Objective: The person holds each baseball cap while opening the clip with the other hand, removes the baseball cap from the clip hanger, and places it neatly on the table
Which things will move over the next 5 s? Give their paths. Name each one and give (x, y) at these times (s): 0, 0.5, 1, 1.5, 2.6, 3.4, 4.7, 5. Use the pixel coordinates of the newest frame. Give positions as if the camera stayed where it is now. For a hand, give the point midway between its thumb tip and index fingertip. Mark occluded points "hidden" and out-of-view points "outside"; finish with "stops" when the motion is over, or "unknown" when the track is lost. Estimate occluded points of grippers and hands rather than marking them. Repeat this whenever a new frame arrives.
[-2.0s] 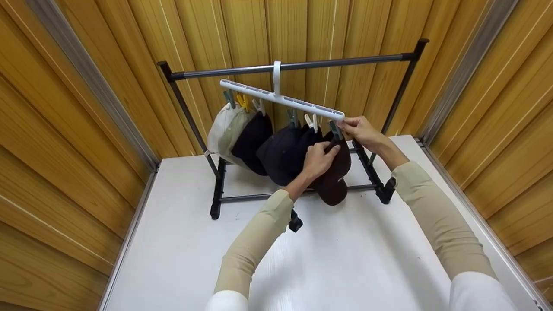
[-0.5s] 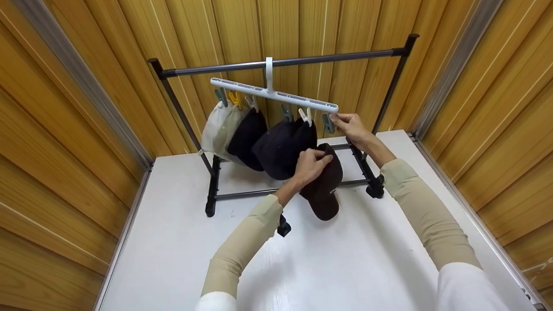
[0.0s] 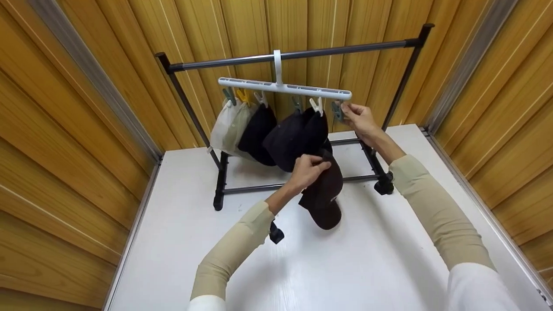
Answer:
dark brown baseball cap: (323, 189) (313, 199) (280, 198) (247, 200) (228, 200) (224, 197) (190, 179) (190, 179)
left hand: (333, 169) (322, 174) (289, 179) (251, 180) (214, 184) (208, 180) (297, 135) (316, 135)
right hand: (342, 108) (347, 118) (363, 123) (369, 136) (369, 154) (371, 167) (362, 179) (356, 185)

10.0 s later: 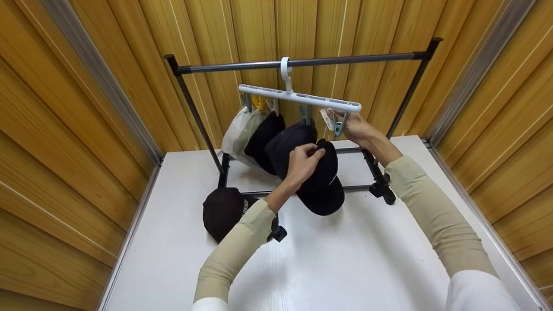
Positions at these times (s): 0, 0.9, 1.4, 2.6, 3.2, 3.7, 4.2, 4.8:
dark navy cap with white emblem: (321, 177) (325, 187) (315, 193) (274, 211) (253, 211) (244, 211) (237, 212) (237, 212)
left hand: (328, 154) (331, 164) (320, 170) (265, 195) (245, 193) (236, 197) (240, 179) (290, 149)
right hand: (329, 112) (347, 120) (361, 130) unknown

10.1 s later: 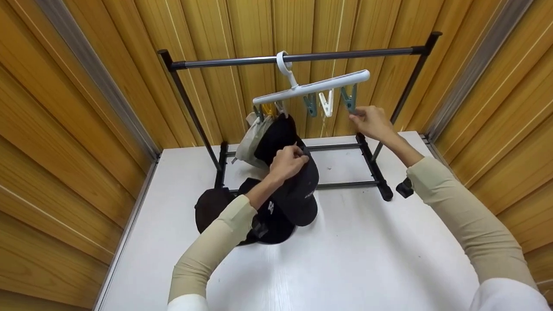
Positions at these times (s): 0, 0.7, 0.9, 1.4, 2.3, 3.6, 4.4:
gray-blue baseball cap with lettering: (297, 188) (303, 203) (301, 204) (300, 204) (292, 215) (286, 215) (295, 213)
left hand: (311, 161) (306, 179) (299, 181) (294, 185) (276, 199) (259, 196) (275, 137)
right hand: (355, 118) (370, 124) (367, 129) (364, 138) (367, 145) unknown

